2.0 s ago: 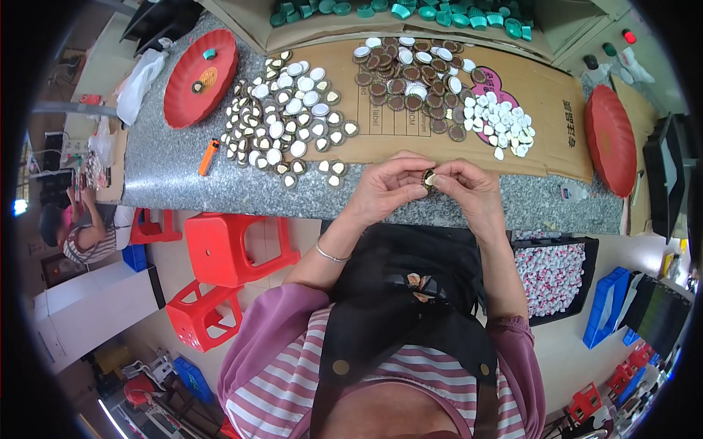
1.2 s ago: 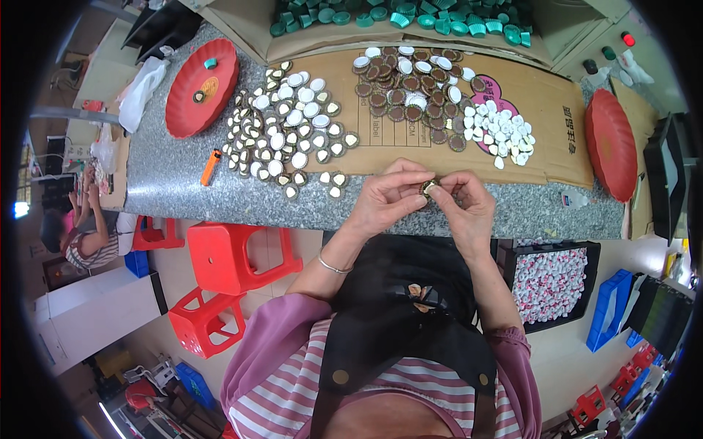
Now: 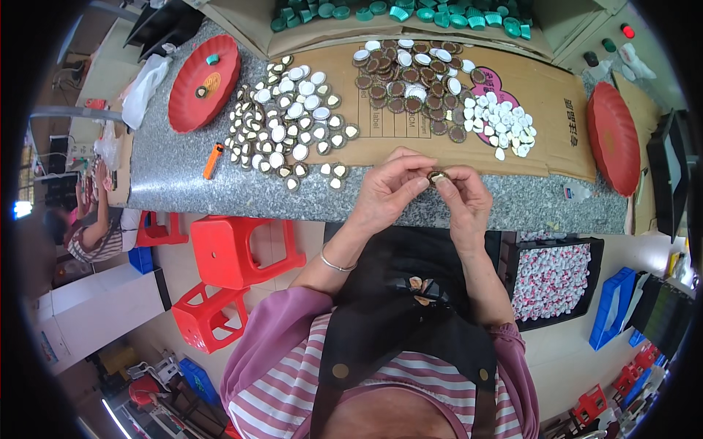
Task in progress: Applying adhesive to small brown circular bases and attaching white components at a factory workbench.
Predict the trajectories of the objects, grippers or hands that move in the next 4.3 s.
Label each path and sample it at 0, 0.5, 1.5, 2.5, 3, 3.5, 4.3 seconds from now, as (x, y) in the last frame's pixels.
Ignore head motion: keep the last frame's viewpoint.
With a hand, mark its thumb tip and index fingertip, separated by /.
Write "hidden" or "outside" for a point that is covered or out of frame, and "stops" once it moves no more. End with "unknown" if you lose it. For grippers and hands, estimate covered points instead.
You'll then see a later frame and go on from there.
brown round base: (436, 176) (439, 179) (430, 177) (429, 178) (427, 187) stops
left hand: (426, 182)/(433, 165) (427, 185)/(436, 175) (420, 185)/(426, 170) (419, 180)/(427, 171) (418, 189)/(429, 178) stops

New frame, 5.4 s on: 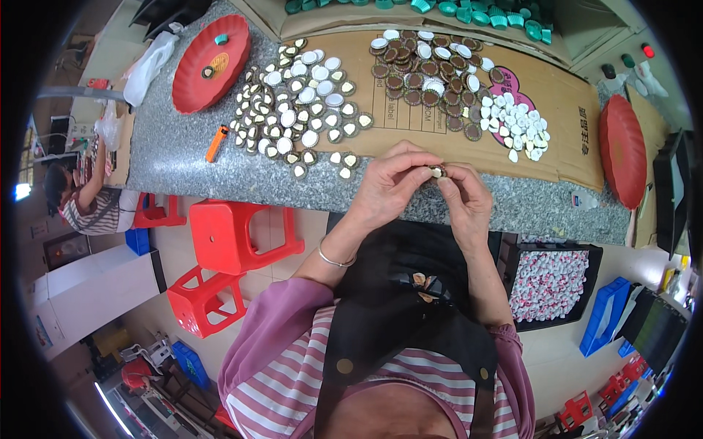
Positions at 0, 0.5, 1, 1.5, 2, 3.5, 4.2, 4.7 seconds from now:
brown round base: (394, 82) (394, 82) (394, 82) (394, 82) (394, 82) hidden (445, 175) (437, 171)
small translucent glue bottle: (582, 200) (582, 200) (582, 200) (582, 200) (582, 200) (582, 200) (492, 189) (475, 175)
left hand: (429, 174)/(437, 161) (430, 178)/(437, 166) (425, 174)/(434, 166) (425, 180)/(434, 167) (422, 182)/(428, 164) (392, 82)/(389, 69) (439, 174)/(447, 164) (435, 191)/(443, 159)
right hand: (439, 182)/(442, 173) (448, 176)/(444, 166) (439, 177)/(437, 169) (438, 181)/(436, 173) (433, 184)/(434, 180) (574, 204)/(603, 209) (470, 187)/(480, 174) (460, 176)/(465, 155)

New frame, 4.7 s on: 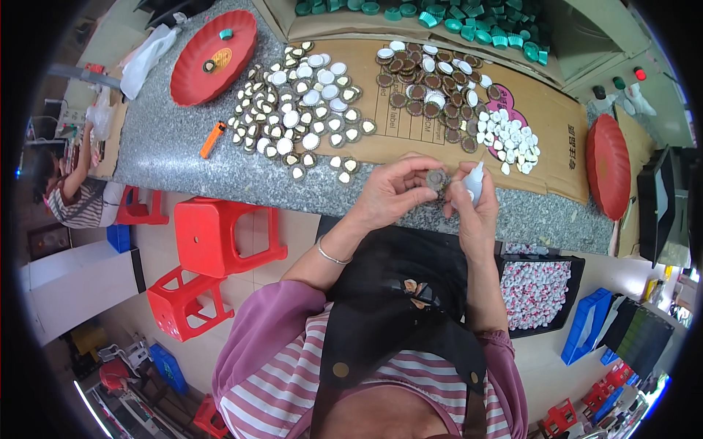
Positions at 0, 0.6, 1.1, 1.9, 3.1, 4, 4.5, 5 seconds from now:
small translucent glue bottle: (472, 184) (509, 213) (483, 213) (481, 210) (484, 209) (482, 217) (483, 215) (489, 216)
left hand: (432, 198)/(442, 168) (425, 183)/(434, 153) (424, 179)/(436, 157) (425, 182)/(439, 160) (423, 182)/(439, 161) (422, 178)/(438, 158) (427, 183)/(443, 164) (427, 181)/(442, 162)
right hand: (456, 185)/(462, 165) (496, 221)/(518, 205) (470, 220)/(489, 201) (467, 217)/(485, 198) (471, 217)/(489, 198) (468, 222)/(484, 204) (468, 221)/(485, 203) (475, 224)/(490, 208)

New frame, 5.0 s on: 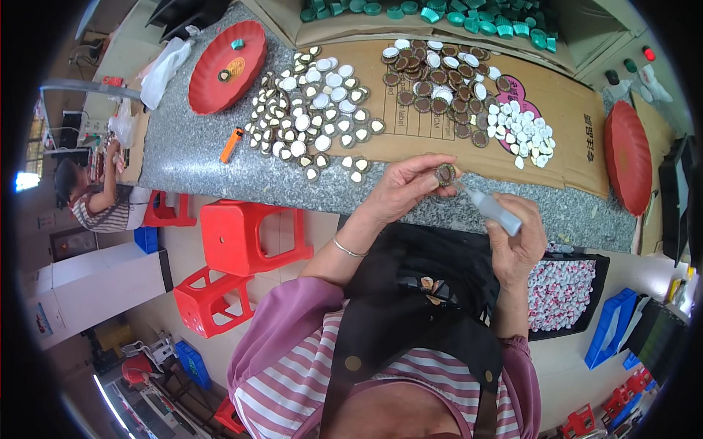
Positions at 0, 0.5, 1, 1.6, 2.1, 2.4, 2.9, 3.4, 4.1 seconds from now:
small white component: (520, 162) (520, 162) (520, 162) hidden hidden hidden (474, 176) (452, 177) (448, 179)
small translucent glue bottle: (494, 212) (592, 217) (594, 208) stops
left hand: (434, 178)/(450, 158) (426, 176)/(441, 155) (427, 178)/(443, 155) (434, 177)/(449, 155) (429, 178)/(441, 151) (430, 179)/(442, 152) (434, 183)/(447, 157) (441, 188)/(451, 162) (442, 190)/(453, 166)
right hand: (484, 220)/(498, 204) (585, 205)/(594, 207) (531, 195)/(536, 181) (523, 179)/(519, 167) (504, 172)/(499, 160) (503, 172)/(494, 158) (481, 180)/(481, 169) (460, 182)/(457, 170) (455, 180)/(454, 174)

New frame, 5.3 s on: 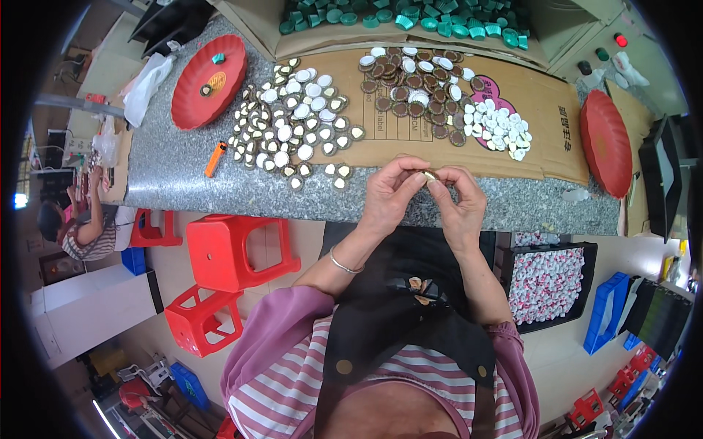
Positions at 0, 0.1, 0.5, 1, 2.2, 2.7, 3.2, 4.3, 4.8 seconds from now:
brown round base: (429, 176) (430, 175) (431, 172) (442, 170) (432, 174) (426, 175) (426, 177) (434, 176) (401, 160)
left hand: (422, 178)/(426, 167) (424, 178)/(429, 168) (420, 176)/(430, 167) (434, 180)/(440, 166) (423, 179)/(431, 168) (413, 179)/(425, 170) (419, 180)/(426, 172) (426, 184)/(428, 173) (403, 169)/(404, 161)
right hand: (431, 183)/(437, 177) (432, 182)/(437, 176) (433, 178)/(439, 176) (446, 175)/(448, 168) (433, 181)/(436, 176) (428, 183)/(428, 176) (428, 181)/(432, 175) (440, 185)/(441, 176) (449, 195)/(454, 177)

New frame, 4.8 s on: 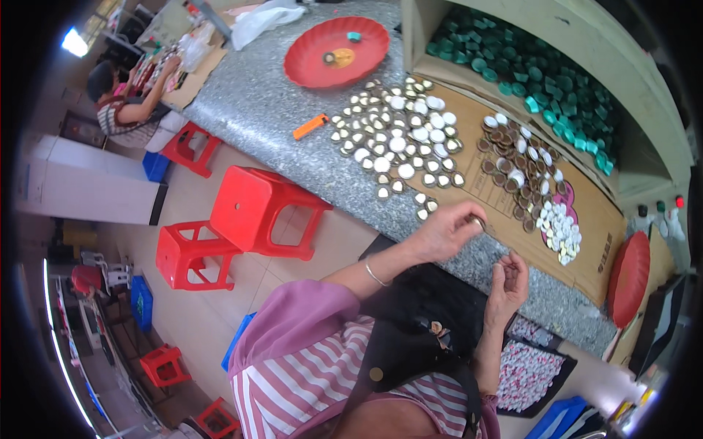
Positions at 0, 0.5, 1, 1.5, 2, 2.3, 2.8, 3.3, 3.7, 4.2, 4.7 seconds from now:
brown round base: (488, 167) (488, 167) (483, 165) (497, 238) (498, 250) (501, 235) (494, 233) (495, 236) stops
small translucent glue bottle: (588, 312) (588, 312) (586, 306) (538, 284) (526, 257) (532, 255) (549, 286) (540, 282) (531, 278) (530, 278) hidden
left hand: (477, 230)/(481, 224) (450, 148)/(457, 140) (479, 170)/(483, 163) (494, 240)/(499, 228) (491, 262)/(507, 242) (496, 248)/(508, 224) (487, 242)/(500, 219) (486, 241)/(501, 225) stops
right hand: (496, 266)/(508, 254) (568, 324)/(584, 336) (576, 300)/(589, 302) (518, 278)/(533, 268) (508, 253)/(517, 241) (519, 256)/(531, 232) (533, 291)/(554, 283) (523, 287)/(541, 276) (513, 283)/(532, 272) (512, 282)/(531, 270) unknown

